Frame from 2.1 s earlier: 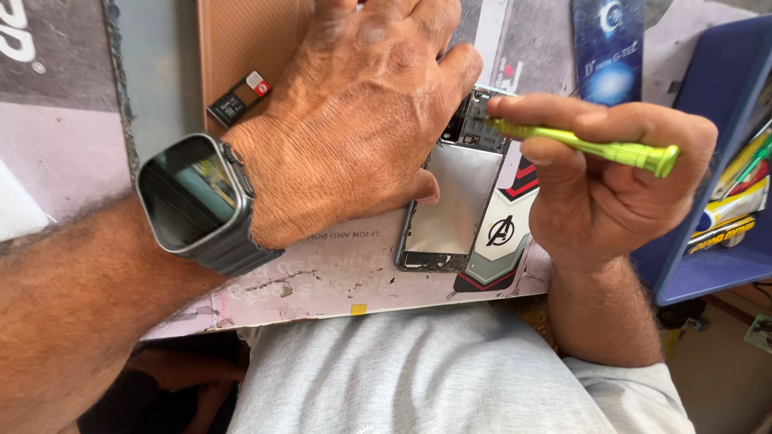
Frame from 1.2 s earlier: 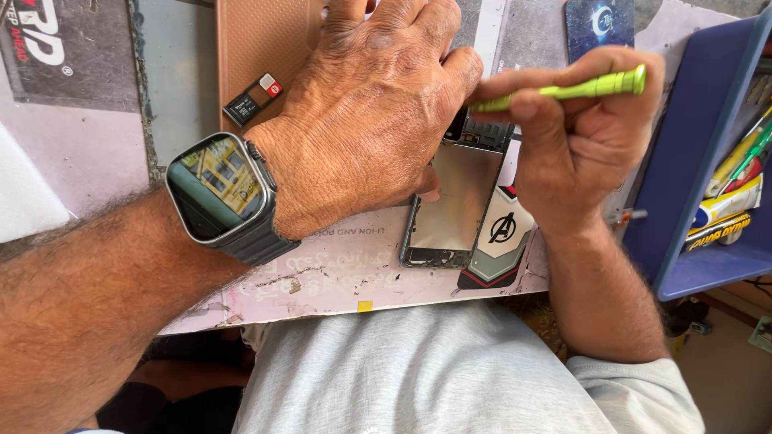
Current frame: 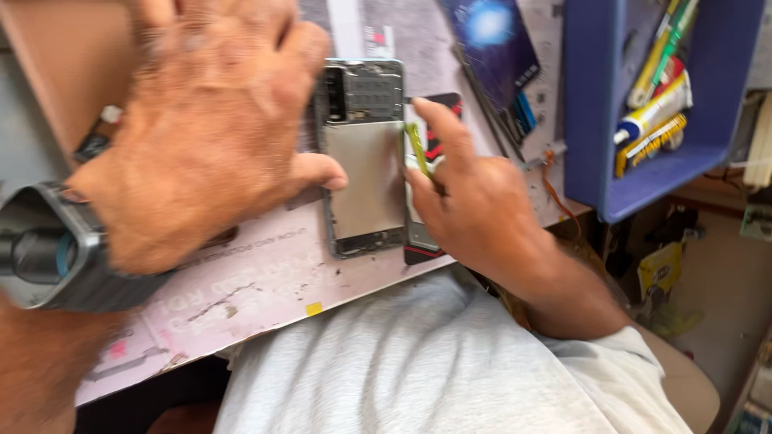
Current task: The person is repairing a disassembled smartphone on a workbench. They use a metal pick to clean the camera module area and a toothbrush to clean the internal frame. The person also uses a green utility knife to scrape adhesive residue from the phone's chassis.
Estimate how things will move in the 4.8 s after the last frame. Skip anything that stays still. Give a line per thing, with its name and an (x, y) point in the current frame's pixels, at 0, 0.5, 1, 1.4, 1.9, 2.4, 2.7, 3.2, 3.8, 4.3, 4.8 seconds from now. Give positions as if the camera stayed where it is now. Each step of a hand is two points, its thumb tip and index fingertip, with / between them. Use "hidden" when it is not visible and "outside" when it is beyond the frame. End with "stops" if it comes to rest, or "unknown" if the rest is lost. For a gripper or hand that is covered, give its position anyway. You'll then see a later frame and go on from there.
metal tweezers pick: (487, 106) (500, 108) (510, 63) (402, 94) (408, 96) (425, 79) (424, 61) (425, 72) (426, 80) (425, 81) (436, 71)
disassembled smartphone: (364, 159) (364, 159) (364, 159) (352, 150) (362, 153) (360, 147) (362, 147) stops
left hand: (343, 182)/(304, 45) (350, 169)/(314, 44) (298, 142)/(285, 136) (294, 164)/(281, 151) (299, 180)/(297, 156) (297, 168)/(289, 140) (301, 177)/(292, 146) (303, 178)/(294, 147) (299, 176)/(293, 134) stops
right hand: (418, 179)/(434, 113) (510, 130)/(521, 108) (454, 78)/(470, 51) (340, 102)/(341, 81) (328, 85)/(337, 73) (344, 92)/(356, 79) (344, 69)/(359, 59) (343, 71)/(359, 57) (347, 86)/(367, 77) (344, 75)/(369, 62) (352, 63)/(375, 51)

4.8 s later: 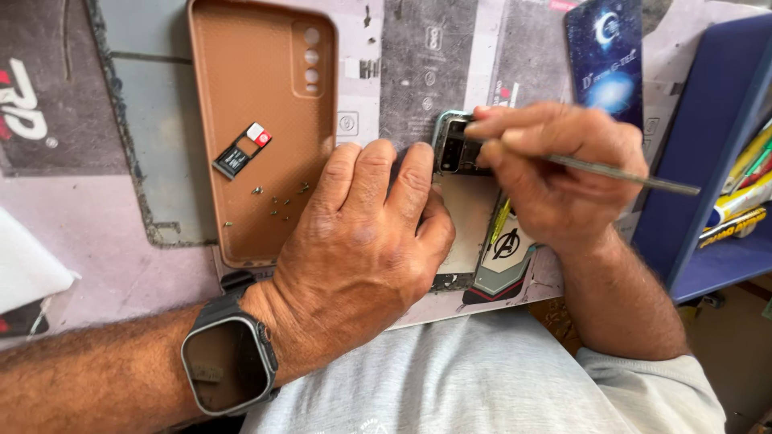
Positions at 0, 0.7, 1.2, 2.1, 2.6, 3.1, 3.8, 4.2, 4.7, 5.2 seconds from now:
metal tweezers pick: (579, 164) (575, 159) (585, 154) (576, 158) (569, 159) (555, 137) (559, 136) (568, 115) (570, 126) (569, 130)
right hand: (494, 135)/(522, 128) (494, 133)/(524, 124) (500, 128)/(530, 122) (488, 141)/(516, 131) (476, 138)/(511, 133) (451, 135)/(480, 122) (463, 130)/(487, 115) (464, 128)/(494, 112) stops

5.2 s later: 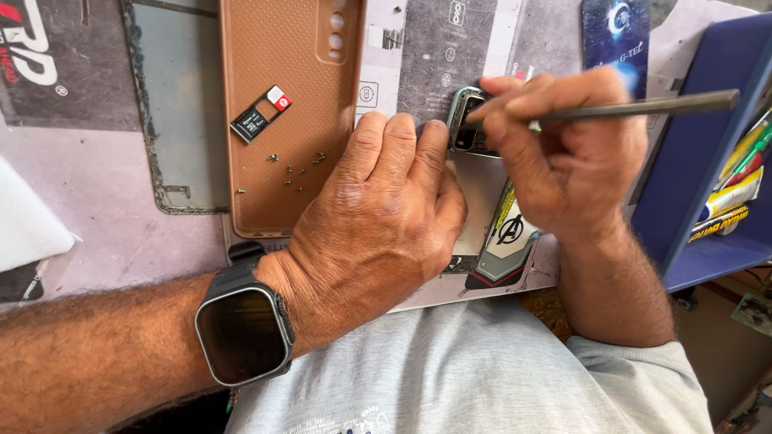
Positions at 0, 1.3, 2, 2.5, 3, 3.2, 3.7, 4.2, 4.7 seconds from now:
metal tweezers pick: (603, 111) (588, 133) (608, 100) (604, 134) (594, 133) (606, 124) (592, 137) stops
right hand: (496, 109)/(526, 92) (490, 110)/(520, 96) (511, 83)/(542, 74) (504, 118)/(533, 104) (494, 133)/(518, 124) (504, 111)/(528, 98) (501, 118)/(526, 107) (498, 112)/(529, 103) (501, 111)/(528, 104)

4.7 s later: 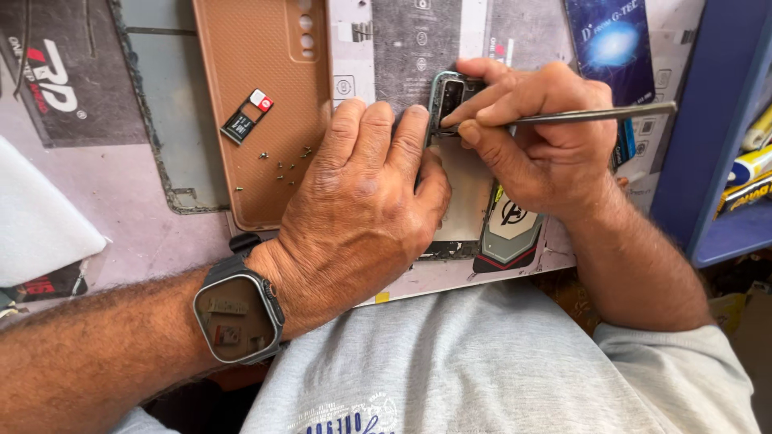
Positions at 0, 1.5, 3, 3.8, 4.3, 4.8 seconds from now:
metal tweezers pick: (560, 118) (594, 119) (564, 135) (521, 193) (542, 160) (559, 143)
disassembled smartphone: (458, 166) (479, 206) (436, 187) (427, 193) stops
left hand: (416, 186)/(418, 147) (445, 120)/(435, 126) unknown
right hand: (469, 102)/(493, 93) (505, 151)/(527, 139) (468, 168)/(496, 160) (442, 163)/(476, 168) (451, 146)/(478, 146) (465, 126)/(501, 122)

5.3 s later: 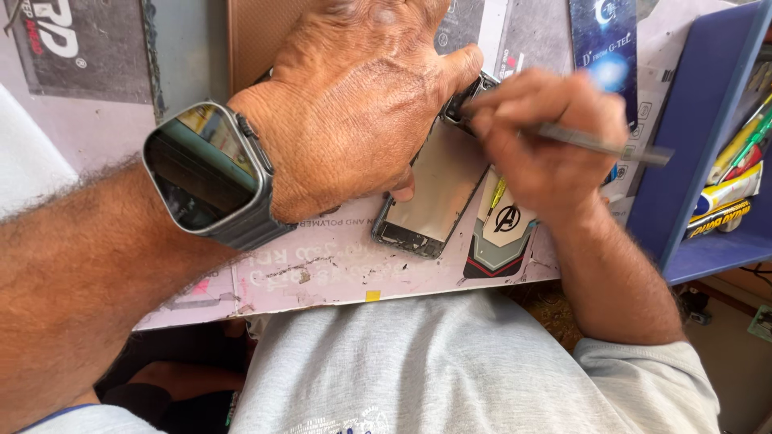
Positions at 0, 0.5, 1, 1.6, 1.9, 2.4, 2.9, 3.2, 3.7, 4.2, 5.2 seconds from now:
metal tweezers pick: (567, 136) (538, 144) (558, 122) (559, 117) (553, 140) (553, 137) (550, 137) (534, 144) (558, 113) (554, 122) (559, 128)
right hand: (486, 107)/(518, 109) (472, 124)/(500, 128) (473, 112)/(507, 117) (494, 91)/(516, 95) (489, 103)/(518, 107) (477, 111)/(509, 115) (474, 117)/(505, 119) (461, 134)/(493, 136) (474, 103)/(508, 104) (471, 106)/(507, 108) (478, 106)/(515, 109)

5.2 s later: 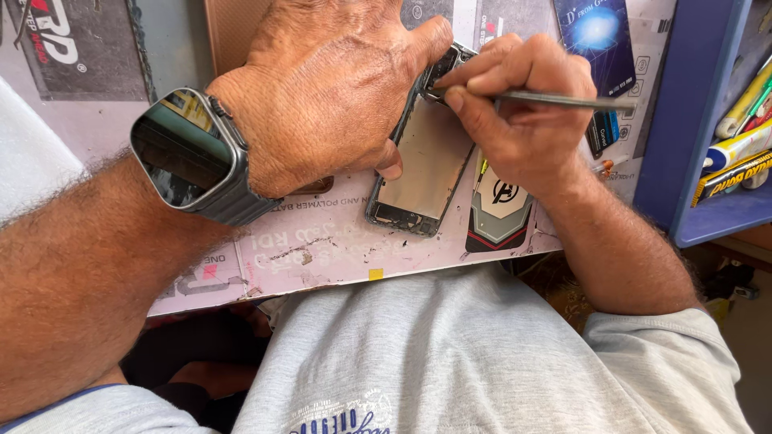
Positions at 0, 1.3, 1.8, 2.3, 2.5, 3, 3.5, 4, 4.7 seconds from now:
metal tweezers pick: (533, 98) (547, 73) (538, 85) (548, 72) (550, 65) (529, 93) (500, 160) (493, 161) (488, 176)
disassembled smartphone: (429, 141) (426, 149) (435, 144) (433, 144) (435, 141) (427, 144) (425, 140) (413, 151) (419, 153)
left hand: (388, 163)/(421, 39) (409, 64)/(416, 35) (400, 157)/(428, 33) (398, 159)/(431, 38) (398, 158)/(433, 39) (402, 135)/(401, 60) (426, 91)/(403, 66) (431, 96)/(414, 56) (431, 107)/(425, 52)
right hand: (454, 83)/(488, 83) (471, 72)/(502, 69) (463, 64)/(495, 62) (466, 61)/(499, 63) (465, 67)/(501, 65) (455, 82)/(486, 90) (424, 145)/(447, 151) (422, 147)/(452, 147) (430, 141)/(458, 148)

